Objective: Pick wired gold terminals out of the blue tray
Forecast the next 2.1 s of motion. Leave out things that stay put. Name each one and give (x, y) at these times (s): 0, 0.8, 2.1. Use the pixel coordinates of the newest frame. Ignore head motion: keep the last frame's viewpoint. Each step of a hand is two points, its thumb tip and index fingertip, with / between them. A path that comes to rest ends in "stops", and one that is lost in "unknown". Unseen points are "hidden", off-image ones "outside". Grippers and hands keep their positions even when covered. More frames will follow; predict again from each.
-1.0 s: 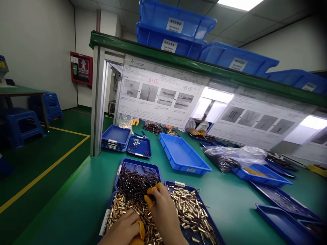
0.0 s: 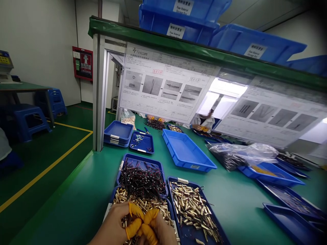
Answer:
left hand: (140, 221)/(143, 225) (137, 216)/(143, 215) (140, 214)/(144, 217)
right hand: (140, 223)/(140, 222) (142, 221)/(140, 223) (144, 223)/(145, 230)

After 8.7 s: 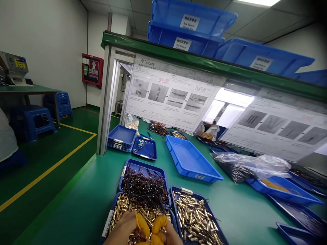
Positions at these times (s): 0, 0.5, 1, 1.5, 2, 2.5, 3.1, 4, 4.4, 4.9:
gold terminal sleeve: hidden hidden hidden hidden hidden (138, 225) (143, 232) hidden hidden hidden
left hand: (145, 242)/(145, 235) (129, 223)/(140, 219) (142, 231)/(143, 230) (142, 232)/(142, 236) (134, 241)/outside (138, 228)/(147, 229) (137, 230)/(148, 237) (136, 241)/outside (134, 229)/(144, 227) (136, 222)/(140, 228)

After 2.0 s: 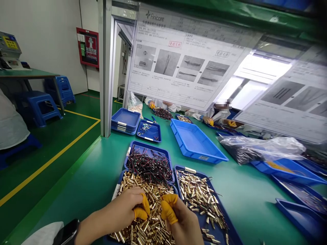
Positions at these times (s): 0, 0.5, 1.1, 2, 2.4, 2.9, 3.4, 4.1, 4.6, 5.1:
gold terminal sleeve: hidden (143, 197) (147, 203) hidden hidden hidden hidden hidden hidden hidden
thin dark wire: hidden hidden hidden hidden hidden hidden hidden (161, 202) (153, 201) (152, 204)
left hand: (139, 209)/(148, 216) (143, 200)/(151, 200) (142, 201)/(153, 207) (142, 210)/(147, 220) (139, 200)/(149, 199) (141, 195)/(145, 200) (146, 207)/(147, 210) (135, 207)/(139, 223) (135, 204)/(148, 202) (144, 201)/(152, 205)
right hand: (161, 202)/(161, 210) (160, 208)/(156, 217) (156, 207)/(156, 209) (142, 224)/(152, 214) (175, 197)/(178, 194) (158, 201)/(155, 201) (146, 208)/(146, 208) (161, 204)/(164, 213) (155, 206)/(152, 208) (157, 208)/(154, 215)

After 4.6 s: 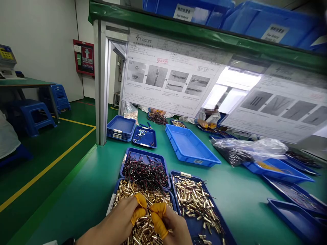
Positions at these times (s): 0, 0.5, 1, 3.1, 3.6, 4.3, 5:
gold terminal sleeve: (142, 207) (143, 210) (145, 214) hidden hidden hidden hidden
thin dark wire: (149, 209) (149, 212) (151, 217) hidden hidden hidden hidden
left hand: (131, 214)/(144, 210) (140, 209)/(148, 213) (140, 213)/(145, 222) (147, 216)/(150, 221) (144, 212)/(145, 218) (140, 215)/(143, 215) (145, 208)/(143, 205)
right hand: (151, 214)/(148, 217) (153, 216)/(150, 224) (151, 219)/(152, 219) (146, 222)/(149, 223) (146, 229)/(150, 223) (149, 218)/(152, 224) (149, 216)/(145, 219)

